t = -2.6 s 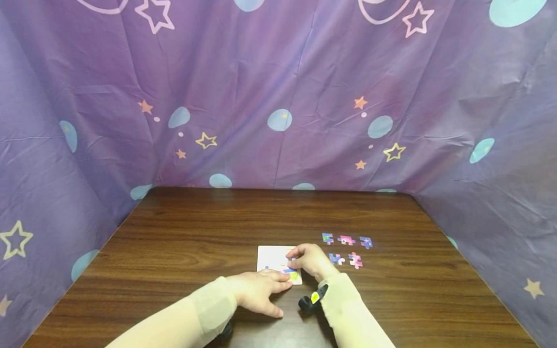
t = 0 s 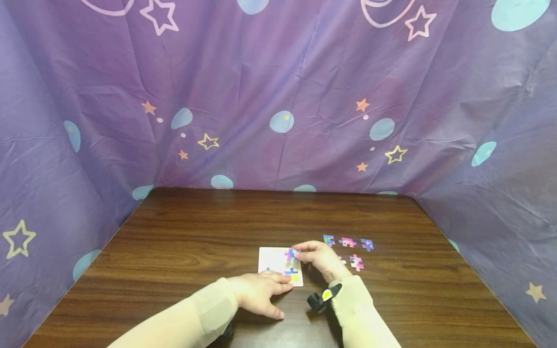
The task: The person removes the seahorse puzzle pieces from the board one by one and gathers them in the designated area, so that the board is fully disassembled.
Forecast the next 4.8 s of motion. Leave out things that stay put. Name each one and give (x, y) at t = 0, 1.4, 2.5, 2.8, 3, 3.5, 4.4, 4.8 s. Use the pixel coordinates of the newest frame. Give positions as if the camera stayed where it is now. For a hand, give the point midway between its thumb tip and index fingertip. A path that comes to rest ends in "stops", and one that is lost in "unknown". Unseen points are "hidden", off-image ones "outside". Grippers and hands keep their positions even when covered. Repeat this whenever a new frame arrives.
blue puzzle piece with pink tab: (293, 255) (366, 255) (377, 264) stops
right hand: (302, 251) (372, 249) (385, 256) (372, 250) (348, 248) (302, 265) (300, 269) (301, 270)

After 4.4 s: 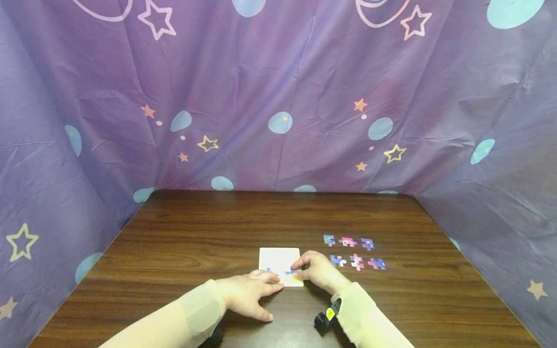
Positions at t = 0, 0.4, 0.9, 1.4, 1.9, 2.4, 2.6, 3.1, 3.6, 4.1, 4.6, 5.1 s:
left hand: (287, 298) (273, 296) stops
right hand: (300, 269) (300, 270) (287, 264) (276, 270) stops

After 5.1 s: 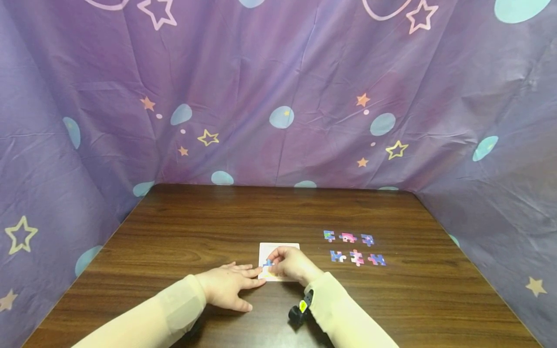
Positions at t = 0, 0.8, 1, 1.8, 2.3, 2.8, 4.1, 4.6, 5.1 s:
blue and yellow corner puzzle piece: (268, 268) (268, 267) (268, 267) (269, 265) (274, 259) (287, 260) (347, 277) stops
right hand: (277, 265) (277, 264) (277, 264) (278, 261) (283, 255) (297, 254) (355, 272) (343, 263) (301, 254)

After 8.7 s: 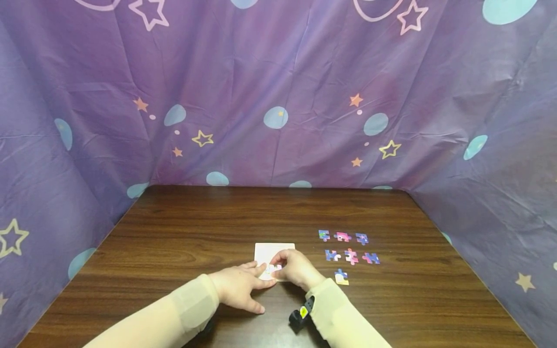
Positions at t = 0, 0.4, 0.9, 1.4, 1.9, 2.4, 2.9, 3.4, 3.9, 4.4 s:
pink, yellow and blue edge puzzle piece: (273, 271) (274, 271) (274, 270) (274, 270) (274, 270) (274, 269) (274, 265) (279, 264) (316, 261) (345, 264)
right hand: (280, 270) (280, 269) (281, 267) (282, 267) (284, 267) (284, 266) (285, 261) (291, 259) (326, 256) (356, 260)

